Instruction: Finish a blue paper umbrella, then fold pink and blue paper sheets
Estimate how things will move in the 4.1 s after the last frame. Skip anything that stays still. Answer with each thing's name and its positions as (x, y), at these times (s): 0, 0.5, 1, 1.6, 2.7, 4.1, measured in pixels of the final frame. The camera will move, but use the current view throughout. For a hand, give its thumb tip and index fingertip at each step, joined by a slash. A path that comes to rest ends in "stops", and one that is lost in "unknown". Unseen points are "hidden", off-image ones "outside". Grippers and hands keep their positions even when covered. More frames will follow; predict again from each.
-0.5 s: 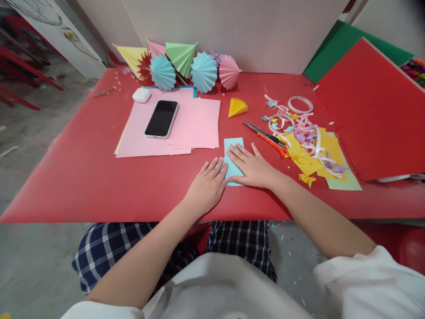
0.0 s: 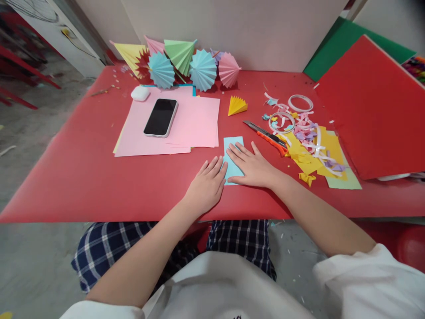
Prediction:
left hand: (224, 179)/(227, 165) (225, 180)/(226, 164) (225, 180)/(226, 164) (225, 180)/(227, 164) (228, 173)/(230, 165) (228, 167)/(234, 157)

